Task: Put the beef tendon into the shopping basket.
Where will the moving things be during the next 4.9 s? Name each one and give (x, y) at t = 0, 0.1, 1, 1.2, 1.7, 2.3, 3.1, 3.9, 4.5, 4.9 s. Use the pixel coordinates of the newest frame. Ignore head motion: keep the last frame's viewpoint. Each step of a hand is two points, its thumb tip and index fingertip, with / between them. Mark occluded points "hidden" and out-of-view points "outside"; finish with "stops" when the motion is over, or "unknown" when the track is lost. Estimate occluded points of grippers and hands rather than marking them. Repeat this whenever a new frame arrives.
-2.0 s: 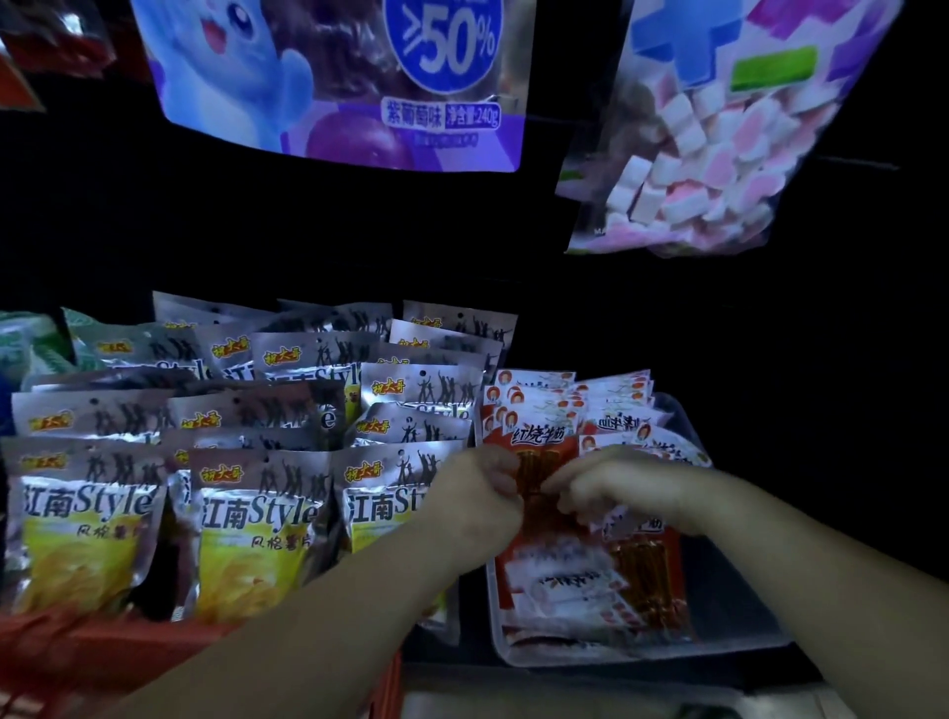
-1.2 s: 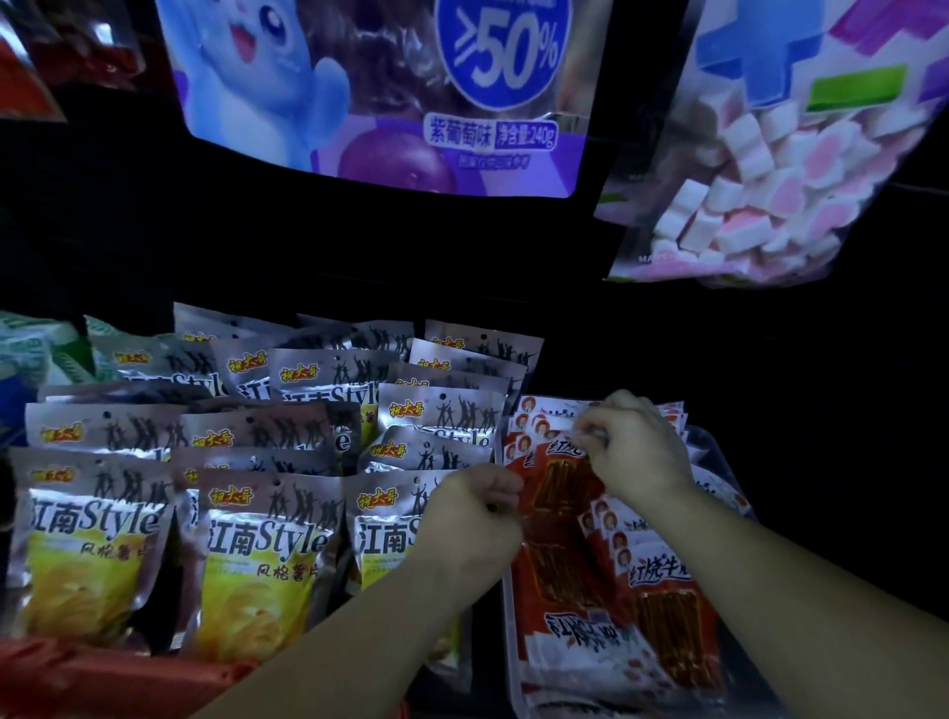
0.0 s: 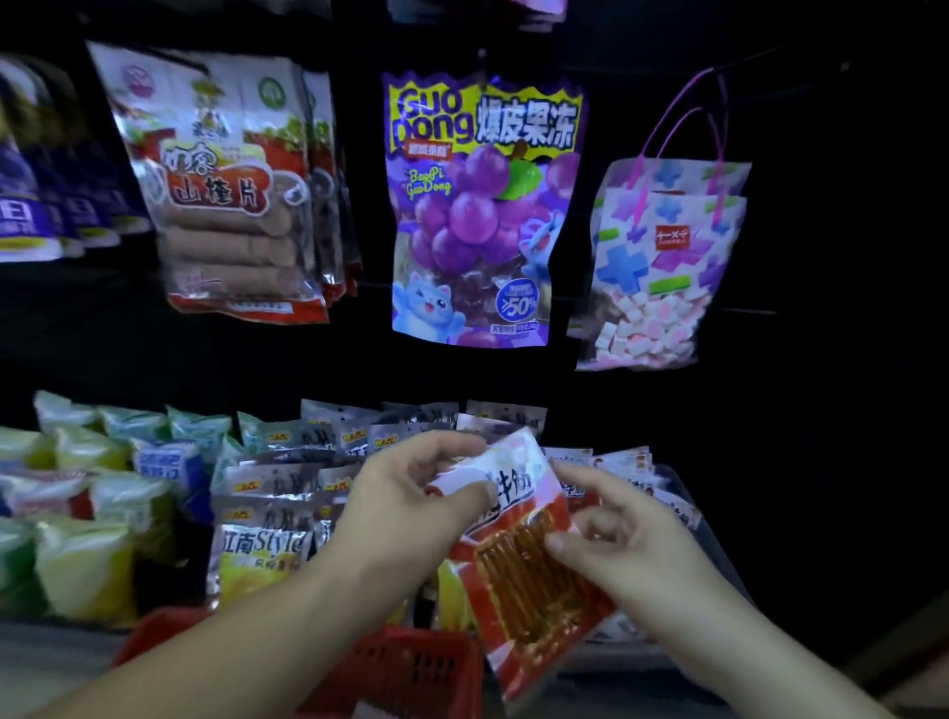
red beef tendon snack packet: (522, 563) (513, 565) (519, 483) (502, 467) (522, 475) (527, 538) (555, 526) (568, 538) (571, 564) (578, 563)
left hand: (498, 488)/(489, 447) (486, 485)/(473, 451) (505, 510)/(484, 438) (500, 526)/(471, 429) (539, 569)/(581, 536) (496, 503)/(493, 456) (520, 528)/(541, 467) (531, 542)/(539, 521) (537, 554)/(550, 535) (542, 547)/(558, 538)
right hand: (539, 534)/(545, 464) (535, 542)/(533, 471) (553, 524)/(560, 436) (544, 544)/(538, 453) (537, 493)/(527, 434) (533, 513)/(531, 450) (570, 501)/(580, 445) (594, 549)/(579, 541) (579, 508)/(574, 552) (583, 514)/(587, 562)

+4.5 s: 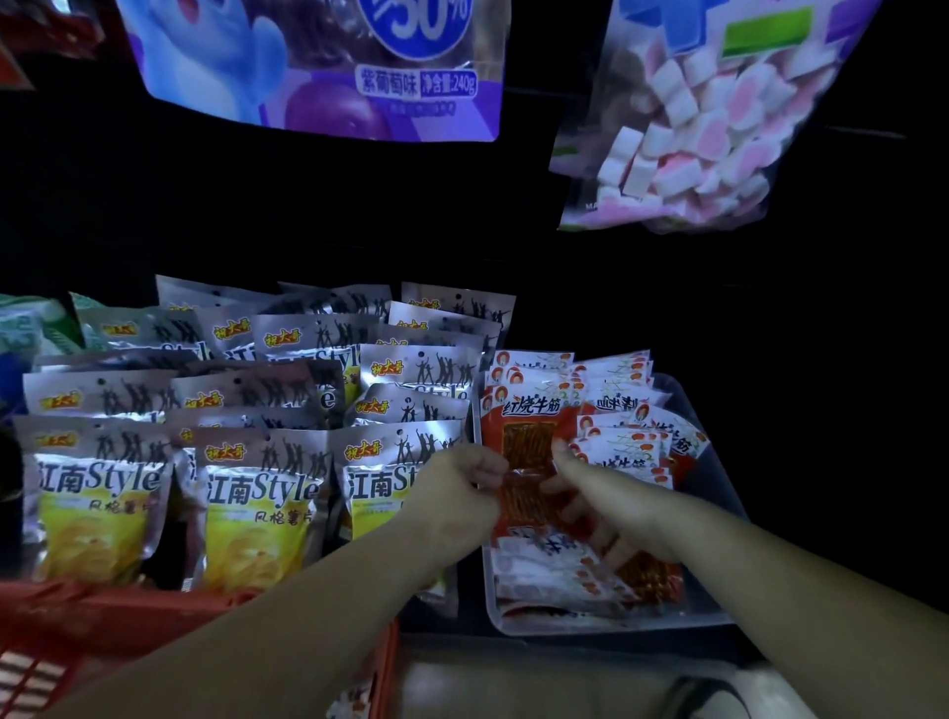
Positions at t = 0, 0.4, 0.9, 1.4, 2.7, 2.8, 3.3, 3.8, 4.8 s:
red beef tendon snack packet: (526, 433) (526, 433) (521, 431) (523, 400) (514, 479) (518, 474) (511, 434) (507, 416) (524, 443)
left hand: (485, 499)/(506, 472) (492, 490)/(516, 477) (470, 449)/(490, 435) (474, 414)/(470, 381) (470, 440)/(461, 375) (459, 426)/(452, 384) (488, 446)/(468, 438) (507, 481)/(532, 484) (553, 447)/(529, 404)
right hand: (549, 438)/(538, 488) (553, 446)/(554, 504) (527, 404)/(536, 365) (537, 356)/(537, 362) (539, 465)/(524, 399) (539, 458)/(528, 394) (530, 461)/(527, 397) (520, 414)/(517, 349) (545, 416)/(524, 385)

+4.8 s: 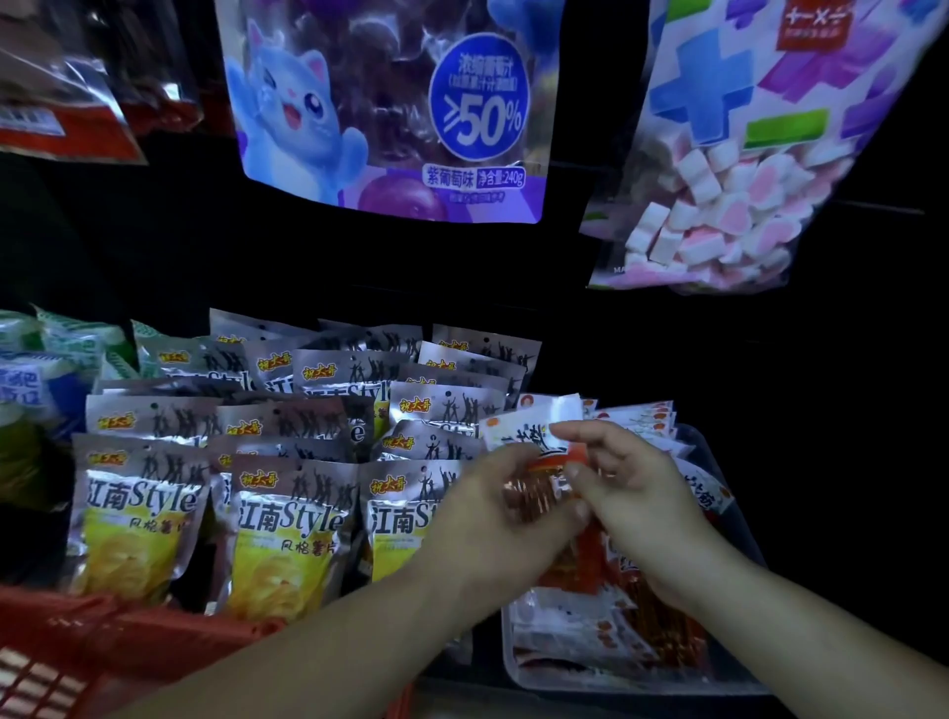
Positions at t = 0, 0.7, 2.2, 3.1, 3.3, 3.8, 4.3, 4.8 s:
red beef tendon snack packet: (549, 492) (559, 470) (556, 562) stops
red beef tendon snack packet: hidden hidden (573, 489) (525, 514) (524, 503) (524, 480) (535, 508) (518, 492)
left hand: (577, 498)/(554, 453) (520, 474)/(516, 439) (556, 470)/(551, 437) (489, 471)/(477, 406) (495, 469)/(454, 418) (510, 511)/(501, 434) (509, 484)/(511, 470) (490, 461)/(482, 416)
right hand: (569, 465)/(549, 434) (602, 451)/(598, 452) (578, 445)/(577, 433) (537, 499)/(528, 455) (545, 478)/(536, 444) (537, 485)/(554, 406) (557, 459)/(545, 424) (546, 495)/(537, 444)

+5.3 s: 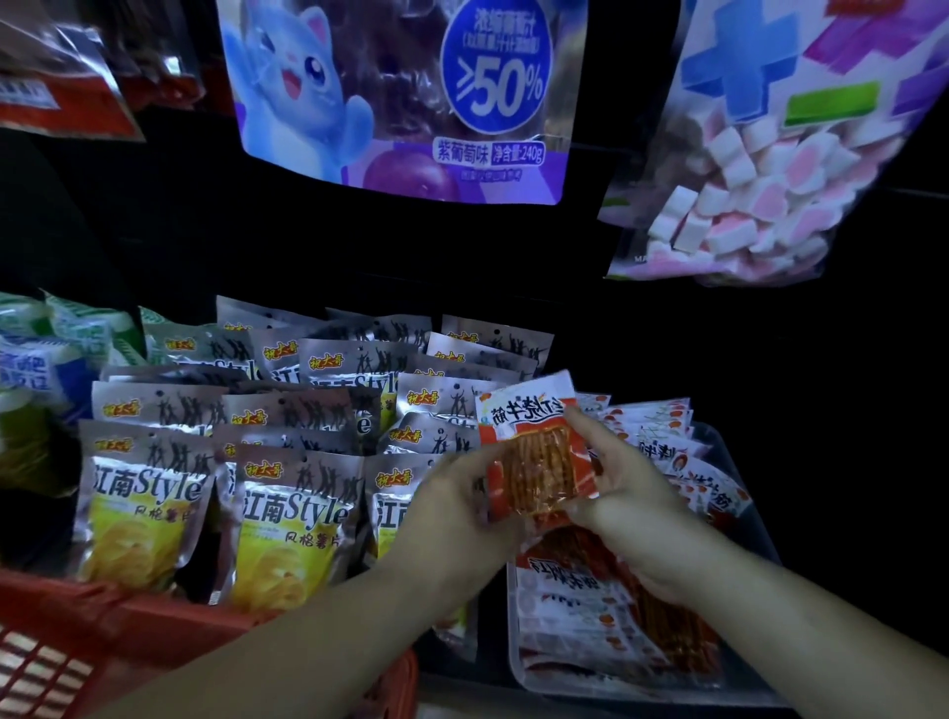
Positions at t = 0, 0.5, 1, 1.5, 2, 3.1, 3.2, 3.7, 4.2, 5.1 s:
red beef tendon snack packet: (537, 457) (554, 476) (559, 514) (556, 538) stops
red beef tendon snack packet: hidden hidden (566, 460) (562, 465) (561, 439) (624, 672) (636, 593) (625, 486) (668, 522) (669, 529)
left hand: (531, 512)/(516, 434) (540, 473)/(552, 446) (524, 490)/(523, 459) (514, 475)/(517, 450) (515, 456)/(521, 426) (551, 523)/(515, 388) (559, 526)/(525, 434) (633, 479)/(654, 454) (621, 601)/(612, 461) (682, 629)/(689, 621)
right hand: (561, 512)/(559, 402) (567, 444)/(581, 381) (575, 503)/(558, 507) (570, 436)/(581, 393) (579, 411)/(572, 399) (646, 596)/(645, 489) (674, 547)/(681, 463) (688, 482)/(733, 379) (686, 509)/(738, 444) (672, 503)/(681, 429)

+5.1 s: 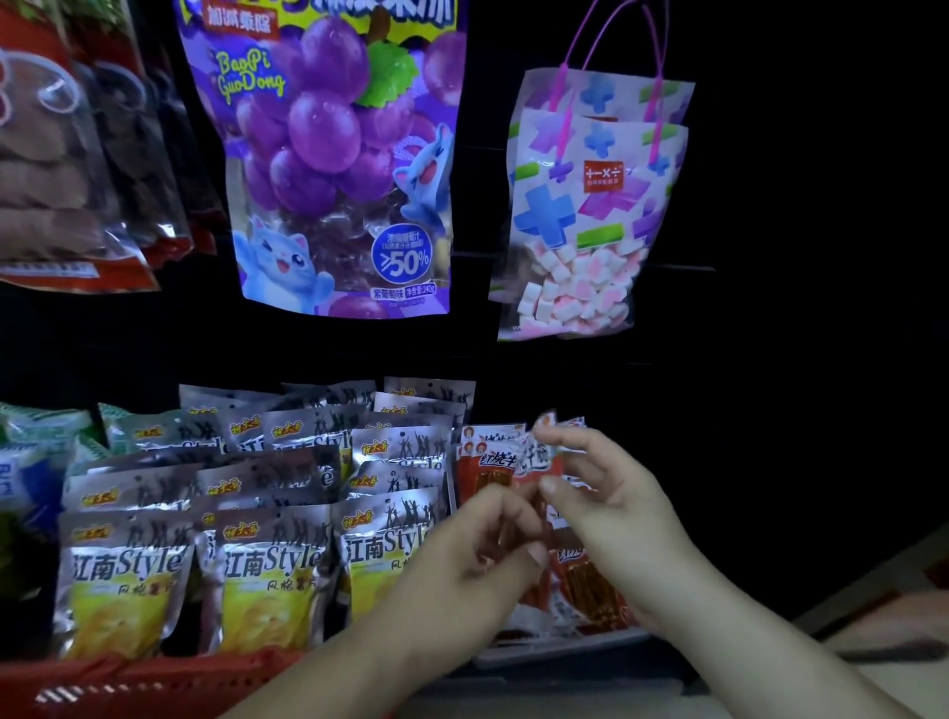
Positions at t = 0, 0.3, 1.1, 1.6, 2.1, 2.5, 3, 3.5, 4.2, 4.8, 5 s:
red beef tendon snack packet: (537, 497) (535, 530) (498, 500) (495, 538) stops
red beef tendon snack packet: hidden hidden (495, 463) (496, 476) (487, 477) (503, 453) (500, 519) (492, 508) (490, 471) (490, 473) (503, 461)
left hand: (544, 548)/(544, 541) (502, 518)/(497, 493) (457, 494)/(472, 480) (452, 512)/(476, 501) (446, 507)/(452, 491) (475, 473)/(468, 462) (490, 483)/(483, 449) (462, 465)/(457, 430) (484, 487)/(488, 457) (480, 513)/(495, 463) (497, 531)/(536, 497)
right hand: (538, 482)/(530, 435) (574, 489)/(557, 464) (521, 479)/(524, 482) (531, 479)/(519, 466) (509, 452)/(510, 446) (502, 434)/(514, 414) (519, 470)/(520, 431) (488, 490)/(486, 433) (500, 454)/(515, 401) (515, 451)/(514, 440) (498, 433)/(500, 401)

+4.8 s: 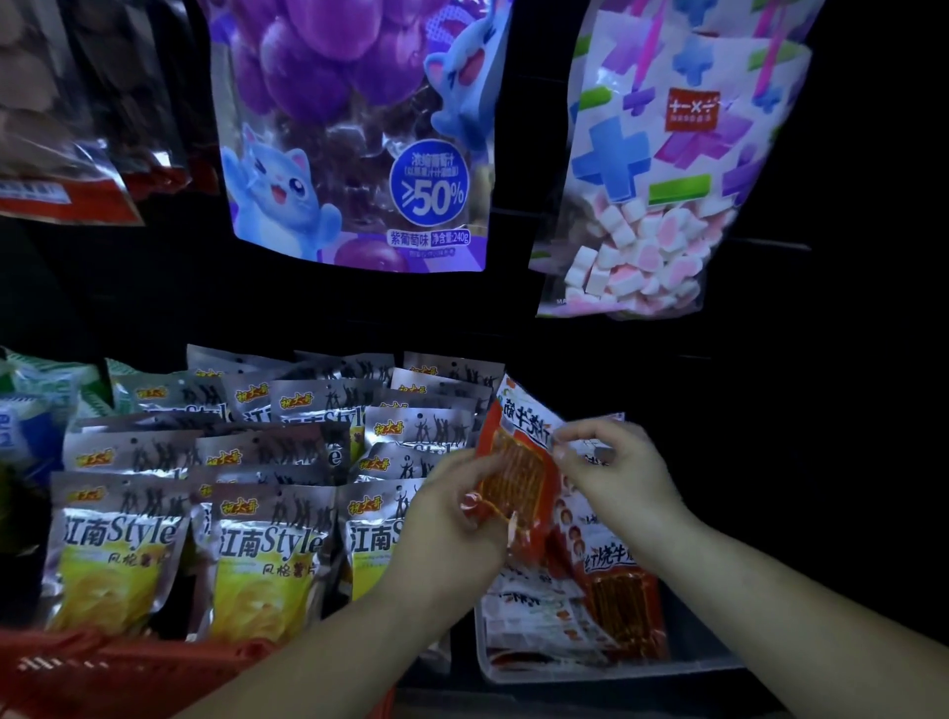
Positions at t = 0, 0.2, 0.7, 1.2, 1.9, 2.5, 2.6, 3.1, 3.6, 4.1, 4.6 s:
red beef tendon snack packet: (519, 471) (537, 460) (531, 499) (513, 496) (507, 528) (507, 528) (507, 528) hidden hidden hidden hidden
red beef tendon snack packet: hidden hidden hidden (510, 451) (510, 473) (513, 448) (521, 465) (544, 569) (559, 676) (528, 608) (504, 492)
left hand: (503, 516)/(526, 460) (523, 541)/(573, 505) (497, 492)/(506, 488) (475, 480)/(483, 468) (463, 488)/(479, 474) (475, 472)/(483, 458) (497, 482)/(500, 464) (545, 534)/(537, 462) (482, 577)/(494, 510) (483, 606)/(476, 489) (480, 589)/(483, 509)
right hand: (549, 447)/(549, 433) (532, 425)/(536, 386) (544, 464)/(551, 409) (528, 471)/(527, 475) (524, 466)/(531, 436) (520, 427)/(522, 419) (518, 436)/(541, 417) (569, 509)/(568, 455) (544, 582)/(560, 501) (543, 592)/(537, 502) (547, 592)/(557, 462)

